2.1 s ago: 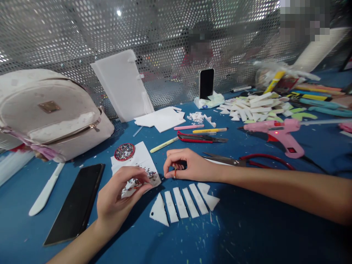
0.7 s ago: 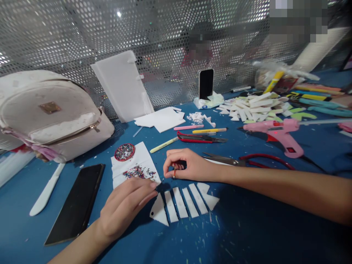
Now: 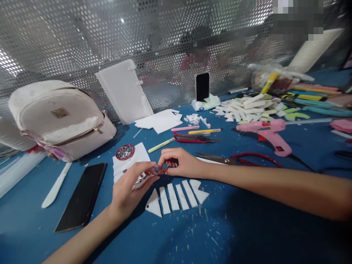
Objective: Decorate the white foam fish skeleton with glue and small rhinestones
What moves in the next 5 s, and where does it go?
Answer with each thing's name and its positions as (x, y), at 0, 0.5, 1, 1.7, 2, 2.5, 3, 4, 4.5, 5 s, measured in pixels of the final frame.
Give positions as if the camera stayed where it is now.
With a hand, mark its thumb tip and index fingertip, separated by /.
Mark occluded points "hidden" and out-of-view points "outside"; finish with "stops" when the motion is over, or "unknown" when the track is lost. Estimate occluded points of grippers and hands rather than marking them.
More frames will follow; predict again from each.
left hand: (153, 175)/(153, 165) (162, 154)/(154, 139) (138, 164)/(138, 163) (147, 174)/(147, 175) (148, 174)/(148, 176) (144, 169)/(144, 172) (149, 171)/(144, 168) (144, 172)/(139, 166) stops
right hand: (161, 172)/(160, 172) (161, 155)/(161, 157) (161, 158)/(162, 158) (160, 159)/(162, 158) (160, 160)/(162, 160) (160, 162)/(162, 161) (160, 168)/(163, 168) (161, 172)/(165, 171) stops

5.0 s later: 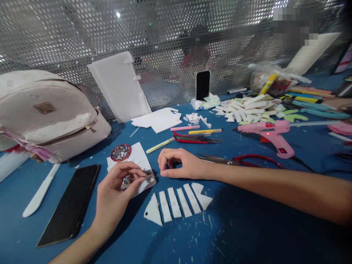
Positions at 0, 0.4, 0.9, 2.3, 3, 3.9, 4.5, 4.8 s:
left hand: (142, 175)/(136, 169) (142, 175)/(137, 168) (142, 175)/(137, 168) (153, 179)/(154, 179) (159, 157)/(161, 154) (152, 146)/(155, 143) (139, 220)/(147, 217) (151, 240)/(163, 221)
right hand: (161, 176)/(165, 175) (161, 176)/(165, 175) (161, 175)/(165, 174) (160, 177)/(162, 176) (173, 139)/(170, 139) (173, 140)/(170, 140) (169, 143)/(158, 143) (165, 144)/(163, 146)

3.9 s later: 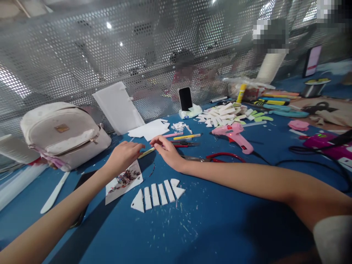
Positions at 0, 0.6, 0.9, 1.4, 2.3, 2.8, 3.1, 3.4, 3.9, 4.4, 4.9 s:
pale yellow pen: (147, 153) (147, 153) (147, 153) (146, 135) (145, 179) (143, 187) (149, 169) (152, 176) (152, 181) (155, 160) (161, 178)
left hand: (140, 151)/(144, 149) (124, 204)/(130, 202) (134, 221)/(143, 206) (140, 235)/(149, 208) (138, 237)/(149, 205) (138, 238)/(148, 206) (139, 238)/(149, 206) (139, 238)/(149, 205) (142, 243)/(152, 203) (148, 233)/(158, 203) (152, 233)/(162, 201)
right hand: (154, 145)/(152, 145) (154, 148)/(146, 149) (153, 149)/(151, 151) (144, 140)/(147, 141) (131, 186)/(139, 189) (129, 193)/(140, 194) (133, 179)/(141, 180) (140, 183)/(147, 187) (139, 190)/(149, 192) (138, 173)/(147, 177) (148, 189)/(156, 190)

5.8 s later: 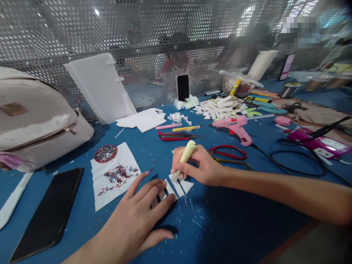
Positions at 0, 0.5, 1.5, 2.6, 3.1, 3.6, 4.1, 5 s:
pale yellow pen: (184, 161) (182, 168) (193, 154) (185, 164) (186, 161) (192, 153) (193, 150) (192, 150)
left hand: (176, 237)/(177, 197) (180, 243)/(182, 192) (179, 224)/(183, 193) (187, 227)/(188, 188) (186, 226)/(189, 187) (185, 231)/(190, 185) (186, 235)/(189, 186) (186, 234)/(188, 185)
right hand: (173, 167)/(175, 174) (173, 175)/(180, 180) (184, 155)/(184, 163) (177, 169)/(184, 176) (178, 164)/(183, 174) (184, 155)/(186, 167) (186, 151)/(186, 165) (186, 150)/(186, 163)

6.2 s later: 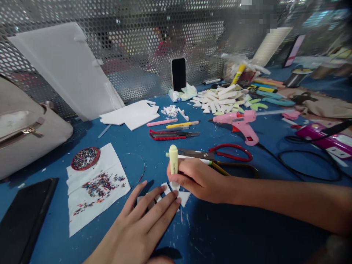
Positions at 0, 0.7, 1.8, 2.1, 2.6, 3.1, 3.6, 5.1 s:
pale yellow pen: (174, 164) (175, 164) (173, 166) (172, 170) (173, 166) (167, 160) (152, 165) (154, 167)
red and black utility knife: (172, 135) (172, 135) (172, 135) (172, 135) (172, 135) (172, 135) (172, 135) (204, 168)
left hand: outside/(180, 203) outside/(181, 203) outside/(180, 202) outside/(180, 202) outside/(180, 203) outside/(181, 204) outside/(183, 210) outside/(183, 208)
right hand: (169, 177)/(172, 184) (167, 179)/(174, 185) (168, 180)/(175, 186) (168, 183)/(175, 189) (168, 180)/(176, 187) (169, 171)/(175, 176) (170, 165)/(155, 160) (217, 191)/(203, 175)

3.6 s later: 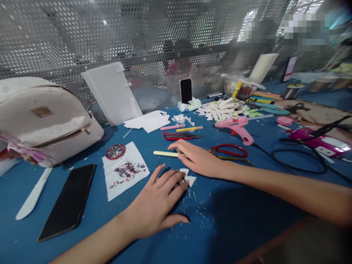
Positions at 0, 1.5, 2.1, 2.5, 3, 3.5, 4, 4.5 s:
red and black utility knife: (181, 136) (207, 157) (219, 185) (220, 190) (219, 192) (219, 194) stops
right hand: (181, 155)/(170, 151) (215, 168)/(206, 160) (231, 200)/(209, 174) (234, 202)/(209, 177) unknown

